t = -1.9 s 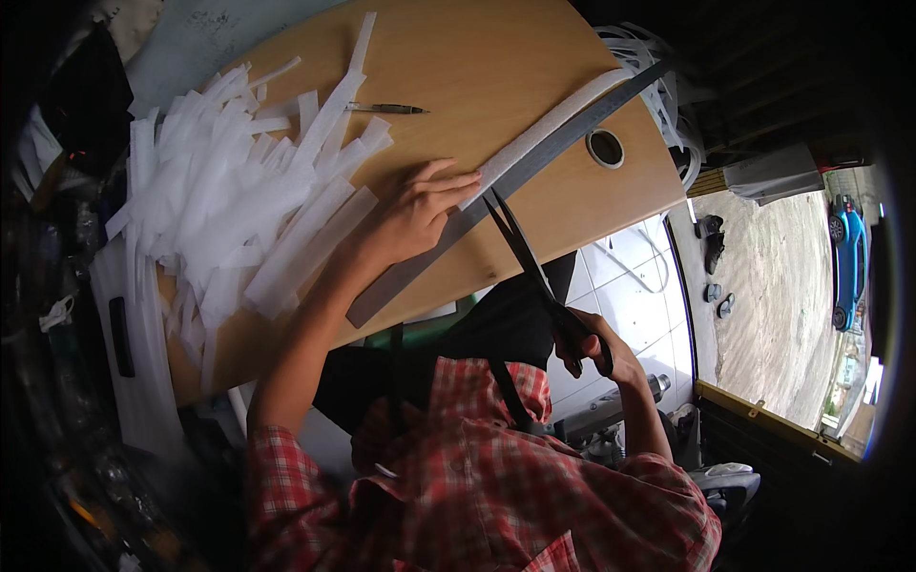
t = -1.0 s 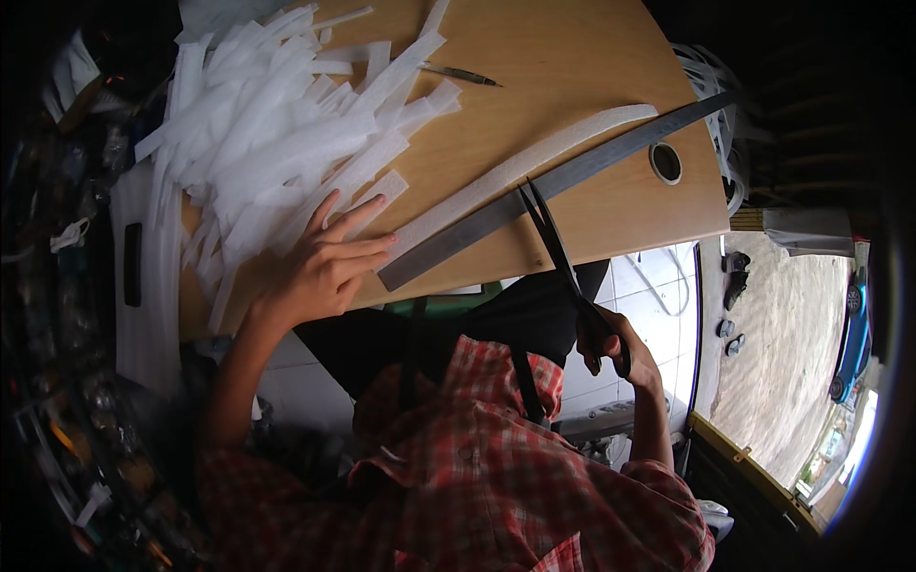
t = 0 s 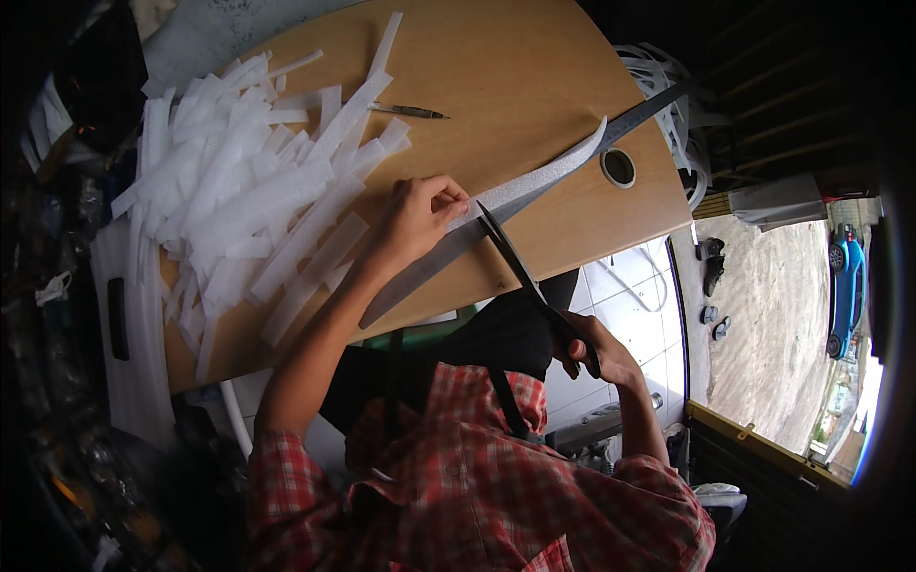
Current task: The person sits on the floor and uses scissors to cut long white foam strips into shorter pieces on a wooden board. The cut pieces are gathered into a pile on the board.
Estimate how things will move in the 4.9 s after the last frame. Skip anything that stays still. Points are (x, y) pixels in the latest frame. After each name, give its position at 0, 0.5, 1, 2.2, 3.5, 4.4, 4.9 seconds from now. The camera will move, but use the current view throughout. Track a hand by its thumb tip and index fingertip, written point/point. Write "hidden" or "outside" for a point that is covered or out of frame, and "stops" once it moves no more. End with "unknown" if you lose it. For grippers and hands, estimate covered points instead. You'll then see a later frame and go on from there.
large black scissors: (537, 296) (513, 287) (554, 287) (500, 95) (501, 110) stops
narrow white foam strip: (527, 182) (512, 159) (532, 117) (334, 71) hidden hidden hidden
bundle of long white foam strips: (670, 107) (670, 107) (670, 107) (670, 107) (670, 107) (695, 118) (710, 69)
left hand: (464, 206)/(460, 204) (439, 204)/(436, 202) (486, 165)/(489, 136) (302, 239)/(326, 211) (459, 290)/(445, 283) (451, 276)/(445, 252) (461, 263)/(458, 236)
right hand: (582, 351)/(560, 348) (539, 344)/(539, 338) (588, 352)/(559, 341) (499, 130)/(505, 133) (606, 159)/(619, 112) (725, 104)/(727, 87) unknown

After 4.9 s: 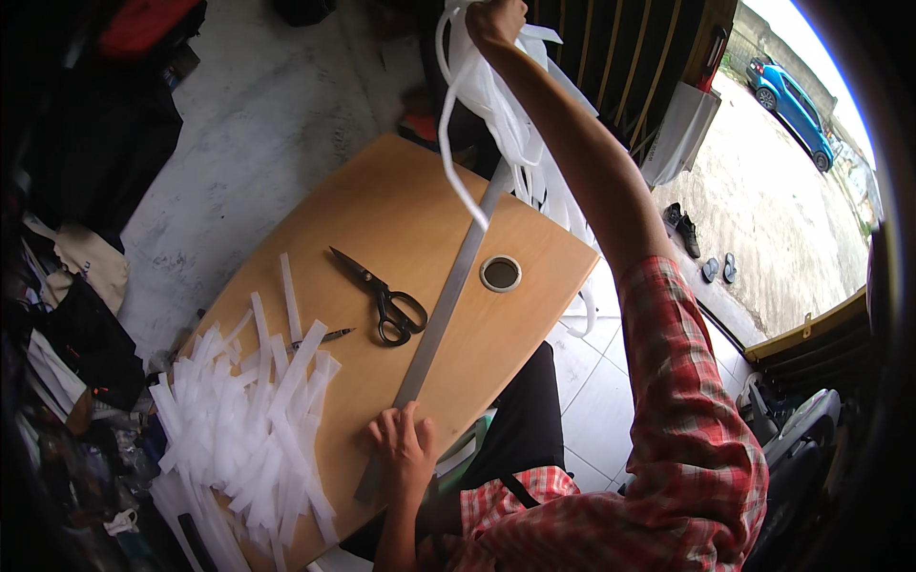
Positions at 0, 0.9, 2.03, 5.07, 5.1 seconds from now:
bundle of long white foam strips: (512, 122) (404, 195) (340, 254) (352, 277) (352, 277)
left hand: (426, 423)/(413, 405) (317, 242)/(253, 226) (266, 338)/(218, 304) (211, 396)/(213, 399) (205, 400)/(205, 403)
right hand: (486, 0)/outside (301, 245)/(282, 199) (280, 264)/(255, 229) (506, 29)/(480, 38) (523, 33)/(498, 41)

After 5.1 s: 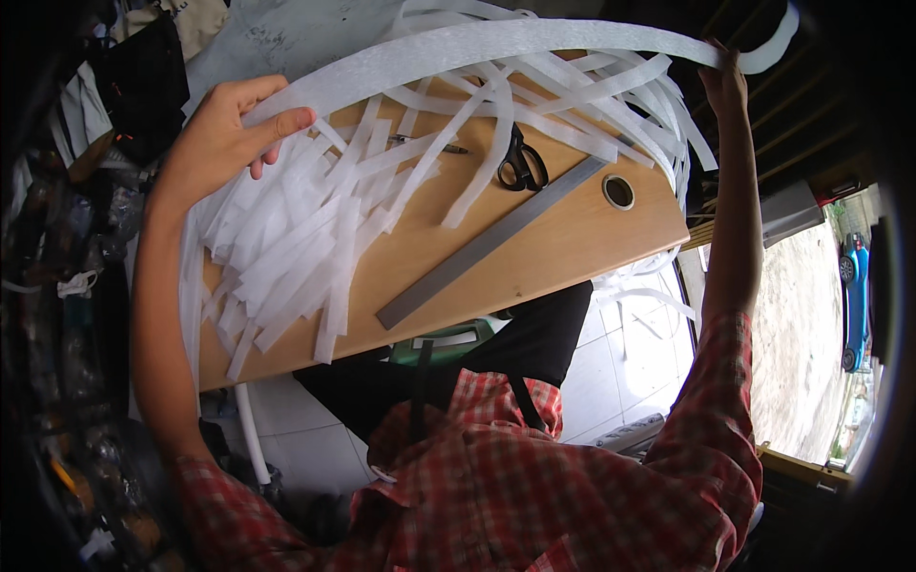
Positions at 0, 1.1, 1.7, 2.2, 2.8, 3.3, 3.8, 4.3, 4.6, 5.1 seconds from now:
large black scissors: (517, 152) (517, 152) (517, 152) (503, 134) (529, 139) (576, 232) (562, 295) (561, 289) (543, 278) (534, 280)
long wide white foam strip: (494, 40) (553, 192) (511, 232) (493, 211) (518, 197) (527, 186) (524, 187) (521, 186) (524, 191) (572, 178)
left hand: (314, 110)/(299, 121) (472, 229)/(467, 225) (400, 285)/(402, 273) (387, 275)/(385, 261) (437, 262)/(433, 244) (463, 234)/(470, 209) (473, 236)/(469, 211) (476, 232)/(463, 215) (475, 237)/(469, 218) (463, 229)/(452, 209)
right hand: (732, 47)/(708, 35) (495, 228)/(492, 213) (487, 200)/(475, 197) (505, 162)/(510, 142) (535, 143)/(535, 156) (624, 268)/(582, 268) (609, 328)/(584, 336) (607, 315)/(592, 332) (575, 301)/(571, 319) (564, 317)/(553, 321)

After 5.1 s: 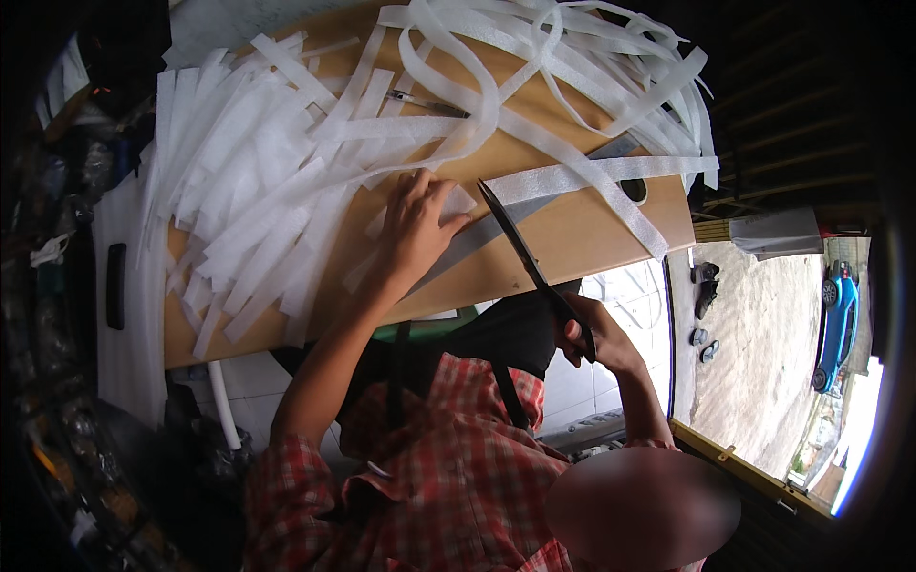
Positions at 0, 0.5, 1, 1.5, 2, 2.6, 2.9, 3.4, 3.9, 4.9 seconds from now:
large black scissors: (541, 283) (496, 301) (474, 298) (475, 292) (481, 293) (484, 285) (481, 283) (493, 274) (503, 261) (503, 277)
short white foam piece: (384, 229) (374, 181) (403, 165) (409, 168) (424, 178) (433, 182) (429, 181) (448, 170) (468, 158) (479, 182)
left hand: (464, 211)/(454, 188) (305, 100)/(310, 108) (346, 100)/(344, 110) (358, 106)/(359, 122) (379, 113)/(380, 127) (388, 118)/(390, 132) (391, 119)/(396, 132) (409, 124)/(416, 142) (452, 142)/(449, 161) (467, 154)/(462, 180)
right hand: (568, 328)/(550, 323) (515, 394)/(518, 343) (485, 384)/(506, 349) (483, 383)/(504, 350) (490, 380)/(511, 354) (488, 374)/(518, 352) (484, 368)/(514, 348) (497, 363)/(522, 343) (494, 343)/(516, 318) (492, 337)/(506, 317)

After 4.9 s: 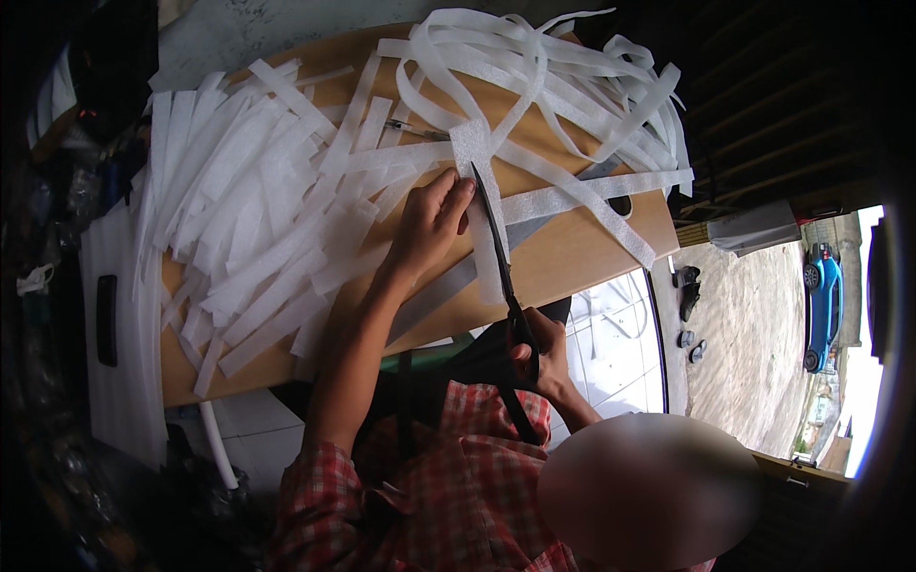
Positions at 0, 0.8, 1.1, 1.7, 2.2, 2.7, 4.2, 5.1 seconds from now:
large black scissors: (511, 297) (496, 266) (500, 270) (502, 265) (587, 270) (527, 337) (579, 190) (547, 166)
long wide white foam strip: (594, 189) (594, 189) (594, 189) (594, 189) (594, 189) (594, 189) (498, 210) (511, 194)
short white foam piece: (482, 207) (469, 224) (470, 231) (440, 230) hidden hidden hidden hidden
left hand: (471, 181)/(465, 206) (453, 176)/(445, 199) (464, 182)/(454, 208) (440, 179)/(429, 195) (491, 228)/(494, 209) (244, 103)/(200, 72) (370, 290)/(381, 270) (428, 268)/(436, 250)
right hand: (506, 355)/(512, 336) (500, 345)/(518, 333) (508, 341)/(512, 324) (507, 330)/(508, 318) (601, 321)/(573, 314) (703, 441)/(556, 445) (572, 209)/(563, 221) (529, 211)/(539, 223)

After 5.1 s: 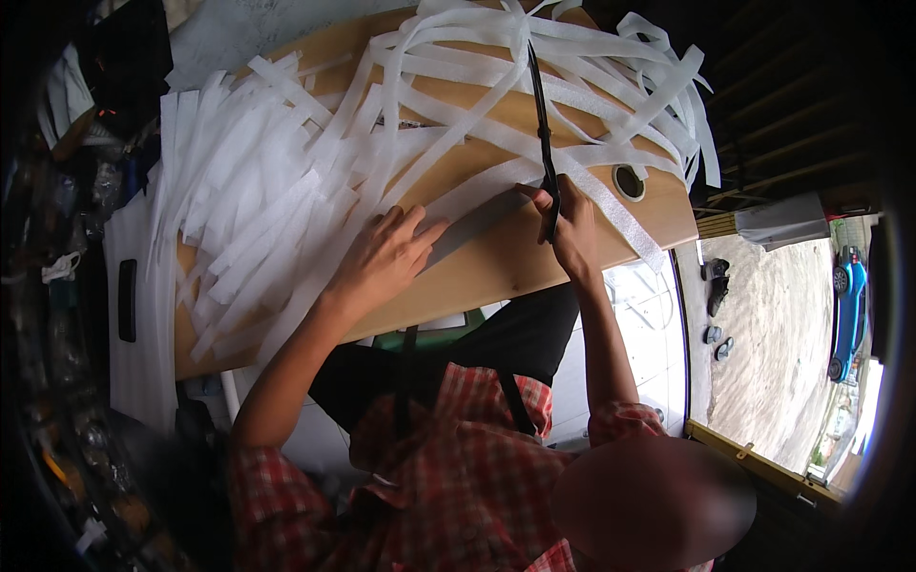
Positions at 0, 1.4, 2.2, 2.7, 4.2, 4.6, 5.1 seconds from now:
large black scissors: (545, 143) (536, 273) (542, 279) (493, 308) (478, 297) stops
long wide white foam strip: (508, 173) (505, 180) (572, 164) stops
short white foam piece: hidden hidden (374, 248) (354, 156) (362, 144) (376, 155) (384, 159)
left hand: (422, 249)/(430, 231) (471, 219)/(466, 203) (452, 195)/(438, 173) (272, 90)/(269, 101) (359, 157)/(364, 184) (382, 179)/(383, 210) (393, 185)/(392, 211)
right hand: (524, 191)/(541, 203) (568, 310)/(557, 324) (571, 325)/(548, 320) (517, 400)/(519, 361) (501, 395)/(515, 357) (495, 393)/(512, 360) (495, 389)/(509, 362)

